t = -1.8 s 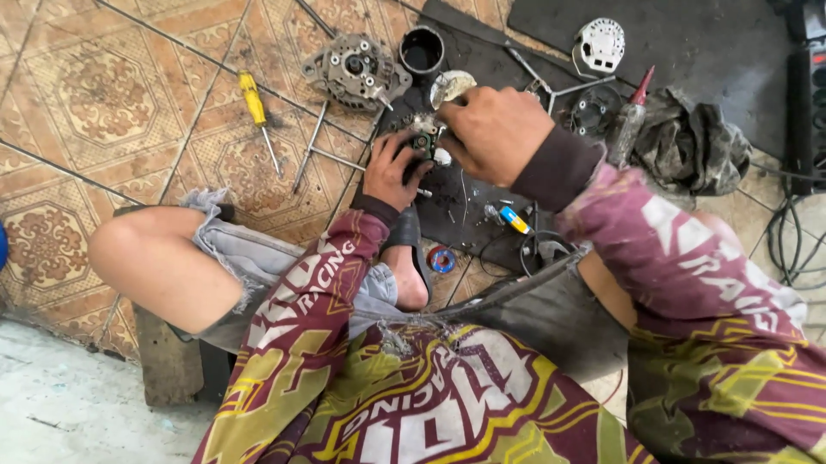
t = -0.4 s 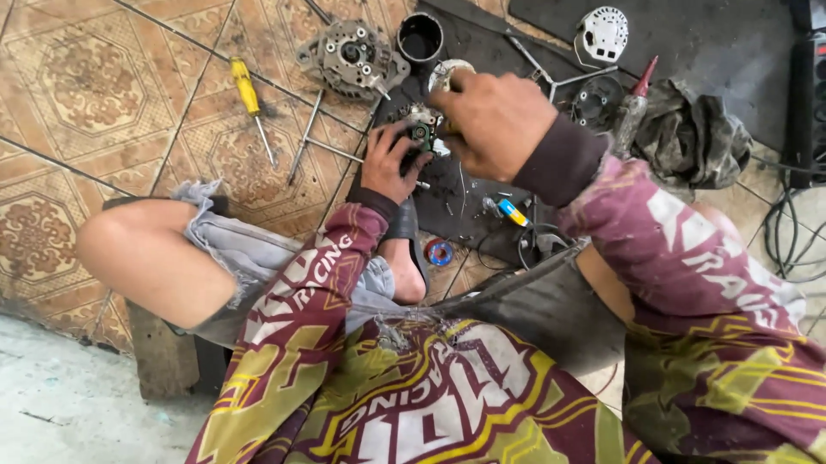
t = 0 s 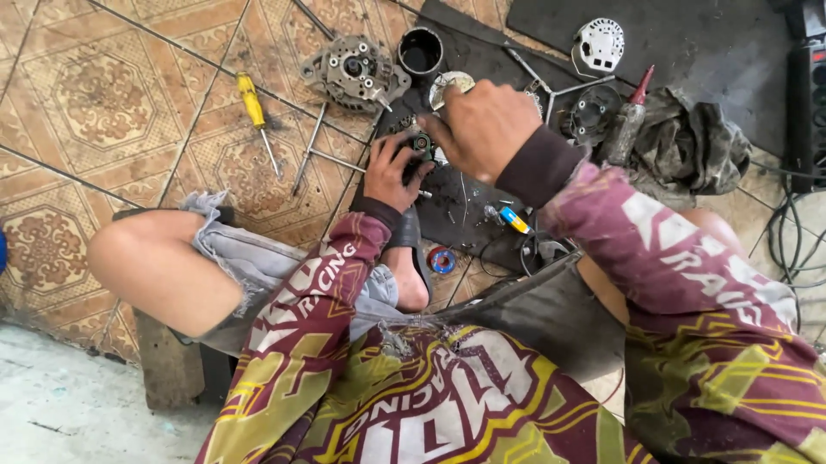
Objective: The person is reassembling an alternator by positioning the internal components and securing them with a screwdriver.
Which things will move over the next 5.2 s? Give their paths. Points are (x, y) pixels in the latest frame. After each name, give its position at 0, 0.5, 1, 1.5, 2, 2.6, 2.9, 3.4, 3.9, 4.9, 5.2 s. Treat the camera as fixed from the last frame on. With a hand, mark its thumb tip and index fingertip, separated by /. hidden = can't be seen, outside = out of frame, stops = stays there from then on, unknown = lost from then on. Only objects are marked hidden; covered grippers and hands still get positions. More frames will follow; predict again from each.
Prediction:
alternator body with regulator and brush holder: (416, 142) (419, 139) (424, 143) (418, 145) (426, 157) (432, 157) (433, 167) (407, 152) (419, 156) stops
black-handled screwdriver: (441, 116) (441, 117) (434, 121) (433, 145) (436, 157) (458, 167) (453, 152) (422, 156) (406, 164) stops
left hand: (431, 163)/(420, 154) (431, 162)/(418, 158) (440, 172)/(422, 114) (435, 168)/(415, 119) (431, 185)/(432, 129) (438, 182)/(440, 134) (445, 196)/(425, 133) (419, 162)/(414, 151) (437, 193)/(407, 119) (438, 187)/(411, 125) (433, 188)/(411, 125)
right hand: (428, 117)/(471, 112) (448, 138)/(458, 116) (444, 139)/(457, 150) (447, 153)/(459, 135) (454, 171)/(449, 158) (466, 185)/(467, 148) (461, 164)/(467, 136) (434, 165)/(445, 147) (419, 170)/(418, 166) (432, 180)/(426, 156) (440, 175)/(433, 159)

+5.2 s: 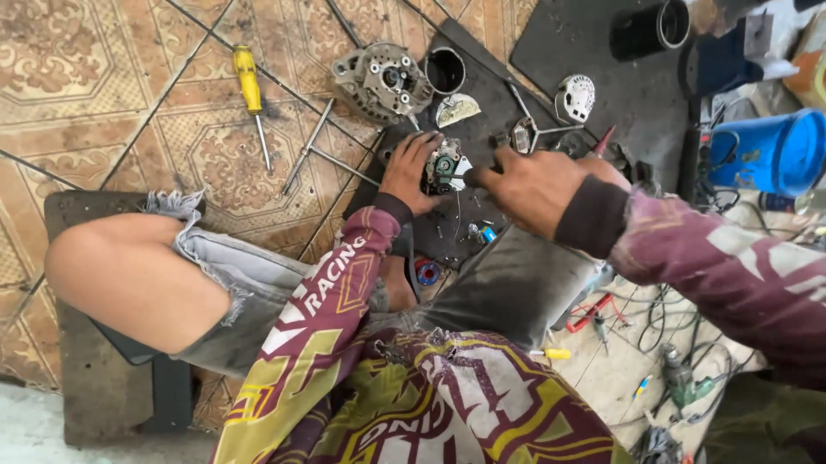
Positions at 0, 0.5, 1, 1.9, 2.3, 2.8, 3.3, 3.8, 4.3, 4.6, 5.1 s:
alternator body with regulator and brush holder: (443, 168) (442, 171) (445, 170) (441, 173) (444, 178) (437, 174) (433, 169) (432, 168) (434, 181) stops
black-handled screwdriver: (472, 178) (470, 174) (470, 175) (470, 175) (479, 179) (461, 163) (498, 177) (488, 174) (474, 176) stops
left hand: (448, 200)/(443, 136) (451, 208)/(447, 140) (451, 201)/(447, 143) (442, 207)/(452, 145) (447, 210)/(449, 150) (439, 202)/(447, 142) (450, 190)/(446, 161) (450, 176)/(447, 166) (454, 204)/(449, 165) (444, 202)/(445, 170) (441, 204)/(443, 174)
right hand: (503, 194)/(494, 177) (481, 188)/(478, 185) (467, 190)/(484, 205) (486, 204)/(466, 179) (474, 212)/(483, 190) (481, 194)/(484, 184) (503, 192)/(514, 171) (505, 188)/(507, 175) (482, 180)/(484, 184) (488, 186)/(493, 199) (484, 199)/(493, 183)

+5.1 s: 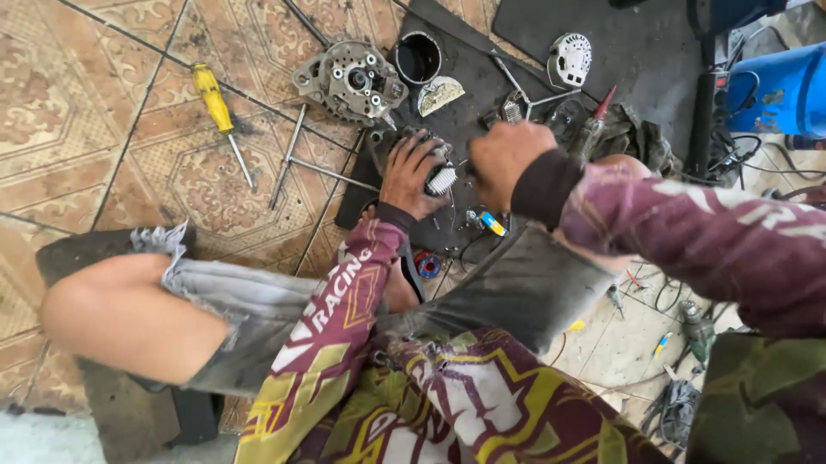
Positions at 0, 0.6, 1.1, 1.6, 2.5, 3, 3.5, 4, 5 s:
alternator body with regulator and brush holder: (430, 168) (449, 114) (459, 134) (435, 165) (494, 162) (470, 162) (449, 154) stops
black-handled screwdriver: (470, 160) (508, 133) (459, 220) stops
white vented alternator end cover: (570, 61) (570, 61) (570, 61) (579, 69) (463, 142) (442, 143) (414, 139) (413, 135) (427, 143)
left hand: (446, 189)/(443, 159) (466, 142)/(452, 84) (476, 179)/(470, 111) (442, 195)/(440, 144) (482, 211)/(499, 109) (491, 193)/(446, 130) (440, 188)/(471, 122) (450, 180)/(478, 116) (438, 180)/(473, 117)
right hand: (487, 185)/(496, 166) (498, 151)/(513, 134) (522, 151)/(521, 150) (591, 78)/(634, 73) (484, 195)/(521, 107) (502, 189)/(513, 185) (481, 206)/(484, 202) (512, 209)/(515, 208) (479, 191)/(492, 181)

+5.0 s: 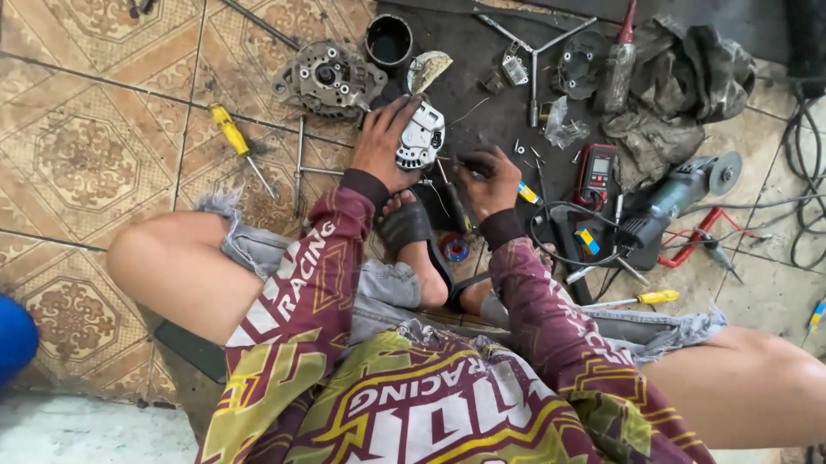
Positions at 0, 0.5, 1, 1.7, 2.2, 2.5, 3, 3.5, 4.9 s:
left hand: (414, 168)/(421, 99) (417, 172)/(422, 104) (418, 171)/(422, 104) (418, 172)/(423, 105) (417, 173)/(431, 114) (415, 174)/(429, 115) (419, 180)/(431, 118) (423, 176)/(427, 102) (422, 175)/(390, 103)
right hand: (455, 168)/(462, 155) (455, 171)/(461, 155) (448, 172)/(457, 154) (451, 162)/(454, 158) (451, 170)/(453, 158) (446, 169)/(450, 158) (442, 176)/(448, 162) (442, 165)/(449, 154) (486, 160)/(494, 158)

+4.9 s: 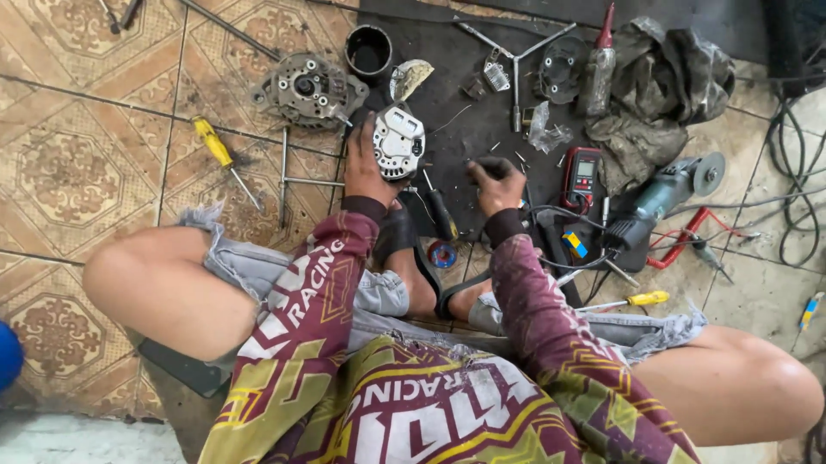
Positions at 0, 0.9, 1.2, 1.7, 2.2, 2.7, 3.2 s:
right hand: (470, 166)/(478, 164) (435, 173)/(439, 166) (439, 153)/(434, 185) (440, 162)/(436, 196) (448, 157)/(440, 174) (440, 151)/(443, 164) (429, 172)/(428, 173)

